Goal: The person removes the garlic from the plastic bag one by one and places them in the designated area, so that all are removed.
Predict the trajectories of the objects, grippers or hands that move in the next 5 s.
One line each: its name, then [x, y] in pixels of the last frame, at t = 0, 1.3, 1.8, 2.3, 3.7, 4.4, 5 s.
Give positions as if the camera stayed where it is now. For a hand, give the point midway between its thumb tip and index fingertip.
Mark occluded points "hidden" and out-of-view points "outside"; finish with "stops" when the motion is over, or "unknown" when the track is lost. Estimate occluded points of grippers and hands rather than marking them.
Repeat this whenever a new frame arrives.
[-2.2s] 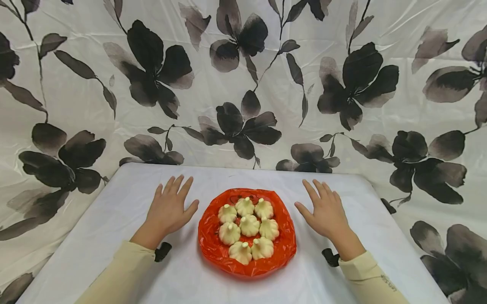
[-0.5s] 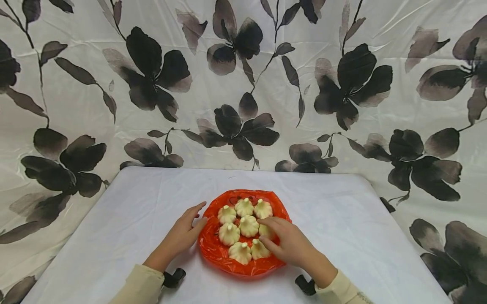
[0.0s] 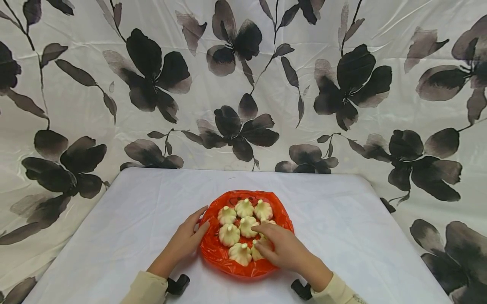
white garlic bulb: [259, 250] [260, 250] [261, 240] [273, 222] [315, 202] [339, 201] [358, 201]
right hand: [246, 236] [249, 240] [254, 229] [270, 212] [314, 191] [337, 189] [357, 190]

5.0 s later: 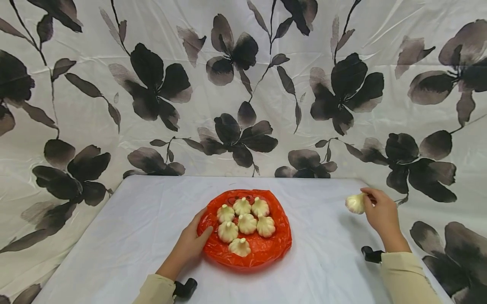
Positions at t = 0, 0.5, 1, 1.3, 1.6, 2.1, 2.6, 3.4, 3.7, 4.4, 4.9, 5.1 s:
white garlic bulb: [356, 203] [370, 206] [379, 211] [381, 212] [380, 214] [377, 215] [375, 216] stops
right hand: [355, 192] [368, 195] [377, 199] [380, 202] [379, 203] [374, 204] [370, 205] [359, 196] [347, 194] [322, 194] [303, 196] [297, 198]

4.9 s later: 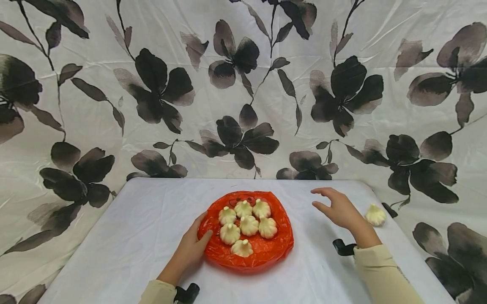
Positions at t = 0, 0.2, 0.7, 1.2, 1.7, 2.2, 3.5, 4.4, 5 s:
right hand: [304, 197] [298, 199] [283, 204] [271, 208] [262, 212] [254, 215] [253, 222] [253, 218] [256, 212]

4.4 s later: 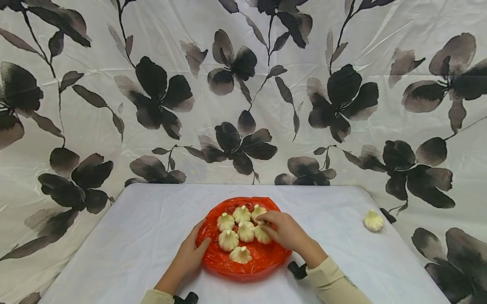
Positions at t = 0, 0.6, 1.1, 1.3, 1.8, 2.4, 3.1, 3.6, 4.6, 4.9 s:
white garlic bulb: [263, 233] [266, 227] [269, 222] [271, 218] [282, 209] [298, 201] [314, 198] [322, 198] [337, 201] [342, 201]
right hand: [251, 223] [255, 217] [258, 211] [262, 208] [274, 199] [290, 192] [307, 187] [315, 186] [332, 191] [337, 191]

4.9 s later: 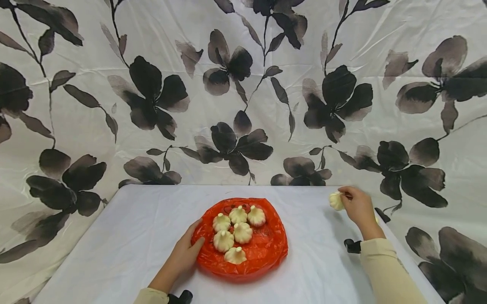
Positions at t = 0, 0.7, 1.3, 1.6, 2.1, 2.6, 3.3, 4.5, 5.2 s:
white garlic bulb: [338, 201] [347, 205] stops
right hand: [332, 191] [341, 196] [345, 200] [344, 203] [343, 202] [342, 201] [335, 196] [309, 197] [297, 202]

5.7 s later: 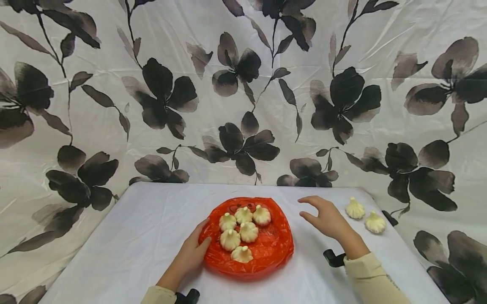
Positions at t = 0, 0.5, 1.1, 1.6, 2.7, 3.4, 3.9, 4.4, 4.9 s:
white garlic bulb: [242, 254] [242, 254] [242, 254] [242, 254] [242, 254] [240, 256] [240, 255] [244, 251] [247, 238]
right hand: [290, 207] [279, 212] [267, 219] [256, 228] [240, 246] [234, 251] [235, 249] [236, 238] [240, 229]

